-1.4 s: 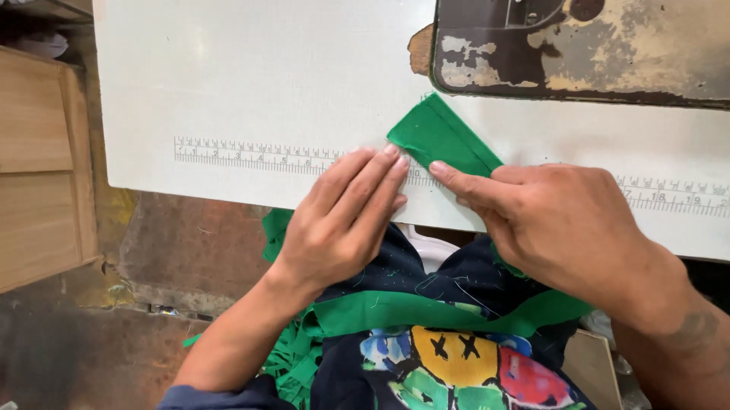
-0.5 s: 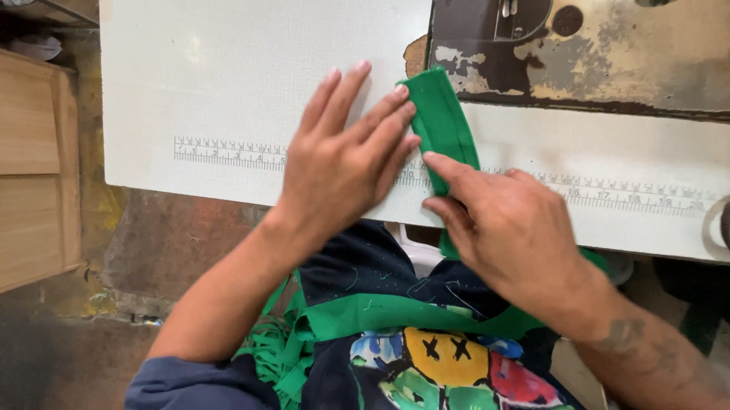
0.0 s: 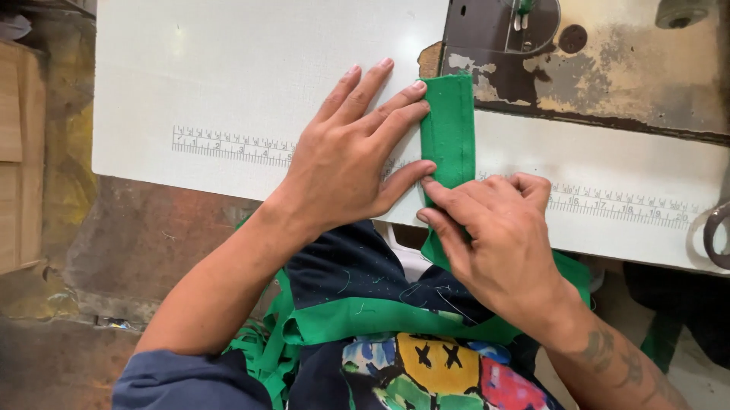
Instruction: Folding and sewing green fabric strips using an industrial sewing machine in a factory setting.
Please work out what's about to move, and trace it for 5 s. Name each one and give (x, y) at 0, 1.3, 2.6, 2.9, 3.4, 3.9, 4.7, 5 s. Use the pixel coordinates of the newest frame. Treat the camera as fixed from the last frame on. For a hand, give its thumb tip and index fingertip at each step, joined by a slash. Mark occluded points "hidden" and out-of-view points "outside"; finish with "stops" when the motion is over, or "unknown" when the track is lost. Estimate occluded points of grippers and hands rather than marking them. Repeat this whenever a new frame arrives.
long green fabric strip: (449, 142) (480, 218) (482, 210) (480, 206) (482, 197) (482, 195) (507, 168) (509, 168)
left hand: (436, 165)/(426, 108) (477, 228)/(472, 180) (464, 227)/(478, 173) (469, 233)/(475, 169) (474, 204)/(478, 162) (462, 200)/(483, 162) (496, 119)/(523, 61) (494, 119)/(522, 58)
right hand: (422, 211)/(425, 193) (491, 224)/(489, 186) (472, 236)/(486, 164) (472, 229)/(489, 158) (471, 224)/(495, 154) (473, 221)/(488, 148) (515, 122)/(525, 40) (514, 117)/(526, 37)

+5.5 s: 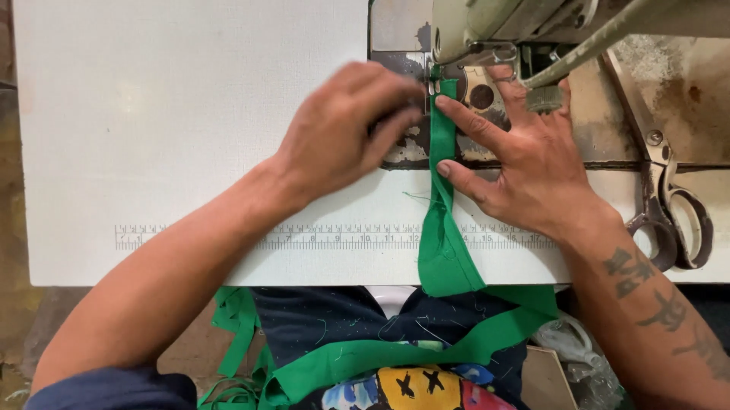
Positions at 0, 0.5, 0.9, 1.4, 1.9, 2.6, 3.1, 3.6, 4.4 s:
long green fabric strip: (443, 233) (445, 239) (445, 240) (447, 254) (447, 263) stops
large metal scissors: (655, 154) (655, 154) (655, 154) (655, 154) (655, 154) (655, 154) (655, 154) (621, 119) (573, 244)
left hand: (421, 120)/(425, 101) (436, 172)/(442, 138) (434, 173)/(443, 131) (470, 102)/(441, 99) (473, 96)/(460, 110) (372, 161)/(407, 136) (444, 259)/(496, 262) (446, 220)/(437, 224) (468, 230)/(455, 239)
right hand: (444, 170)/(437, 103) (446, 166)/(438, 104) (459, 153)/(463, 106) (500, 128)/(509, 107) (511, 135)/(519, 117) (508, 199)/(475, 192) (524, 340)/(492, 335) (580, 72)/(615, 82) (531, 253)/(550, 247)

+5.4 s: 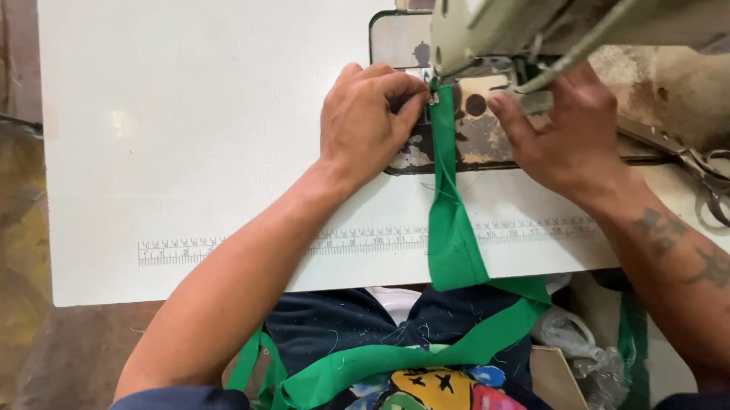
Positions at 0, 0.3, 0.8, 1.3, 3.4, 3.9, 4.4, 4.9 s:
long green fabric strip: (453, 241) (449, 229) (445, 227) (444, 226) (448, 241) stops
left hand: (429, 97)/(424, 92) (427, 90)/(422, 90) (424, 91)/(419, 91) (425, 90)/(417, 90) (438, 180)/(441, 143) (439, 177)/(441, 135) (439, 186)/(438, 143) (432, 181)/(436, 146)
right hand: (495, 98)/(517, 95) (473, 93)/(478, 109) (485, 100)/(510, 153) (486, 107)/(506, 147) (444, 160)/(437, 116) (448, 159)/(436, 111) (486, 81)/(477, 36) (474, 177)/(491, 147)

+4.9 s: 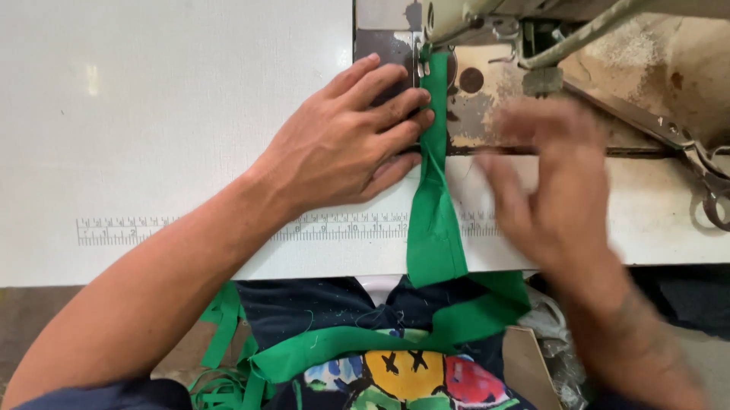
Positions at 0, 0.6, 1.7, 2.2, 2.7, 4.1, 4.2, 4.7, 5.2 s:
long green fabric strip: (435, 228) (436, 264) (435, 238) (432, 238) (438, 230) (433, 189) (433, 196) (449, 247) (443, 236)
left hand: (419, 162)/(427, 122) (422, 301)/(411, 274) (421, 241)/(432, 200) (412, 241)/(428, 207) (408, 237)/(432, 212) (413, 180)/(428, 139) (414, 175)/(428, 135) (414, 273)/(410, 265) (429, 297)/(433, 280)
right hand: (466, 160)/(487, 127) (439, 300)/(460, 255) (432, 294)/(423, 248) (418, 310)/(418, 290) (433, 226)/(434, 167) (433, 160)/(428, 101) (435, 155)/(428, 97) (446, 276)/(489, 235) (447, 287)/(426, 244)

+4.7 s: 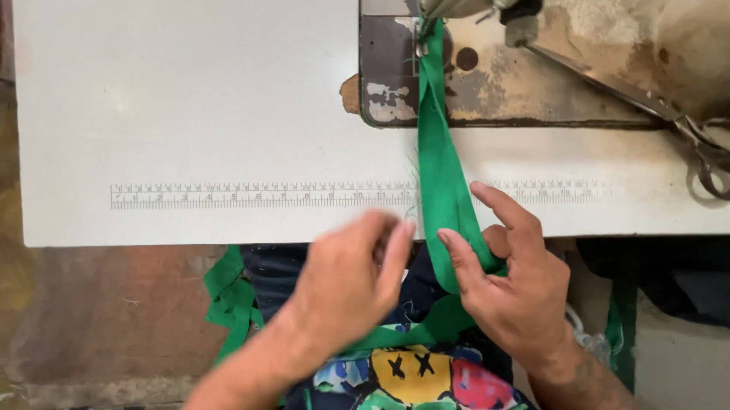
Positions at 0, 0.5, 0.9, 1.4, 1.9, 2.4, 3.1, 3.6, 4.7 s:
long green fabric strip: (447, 205) (442, 197) (440, 196) (439, 202) (434, 200) (435, 193) (436, 191) (429, 176) (439, 195)
left hand: (413, 224)/(410, 221) (429, 256)/(432, 238) (435, 259)/(434, 243) (420, 208)/(435, 174) (411, 212)/(433, 179) (409, 204)/(433, 177) (410, 219)/(430, 189) (402, 172)/(426, 133) (431, 250)/(430, 229)
right hand: (445, 235)/(484, 190) (447, 251)/(425, 205) (446, 257)/(427, 205) (431, 260)/(423, 211) (452, 238)/(462, 196) (439, 189)/(437, 129) (426, 216)/(428, 150) (430, 165)/(422, 101) (445, 248)/(422, 196)

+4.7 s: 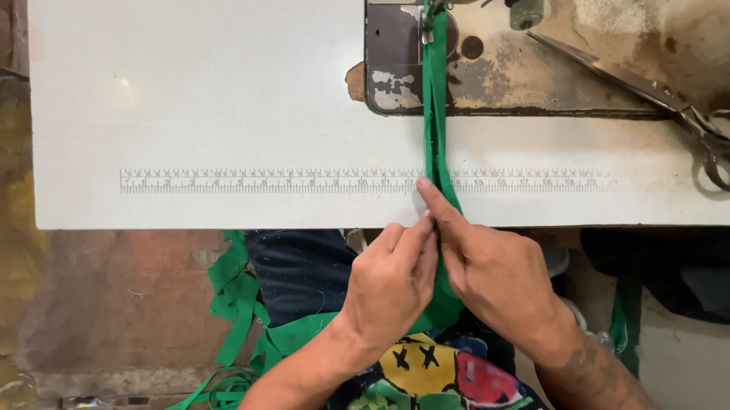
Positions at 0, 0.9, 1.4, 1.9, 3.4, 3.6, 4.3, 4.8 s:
long green fabric strip: (439, 182) (435, 177) (433, 185) (434, 167) (442, 167) (441, 178) (437, 163) (436, 172)
left hand: (431, 236)/(430, 216) (411, 169)/(424, 133) (415, 190)/(427, 158) (412, 192)/(430, 151) (407, 190)/(407, 183) (428, 227)/(430, 214) (426, 229)/(429, 214) (417, 180)/(409, 164)
right hand: (445, 235)/(422, 184) (422, 244)/(418, 191) (421, 286)/(426, 259) (423, 184)/(424, 107) (446, 200)/(482, 145) (454, 210)/(484, 150) (445, 230)/(426, 179) (436, 233)/(422, 171)

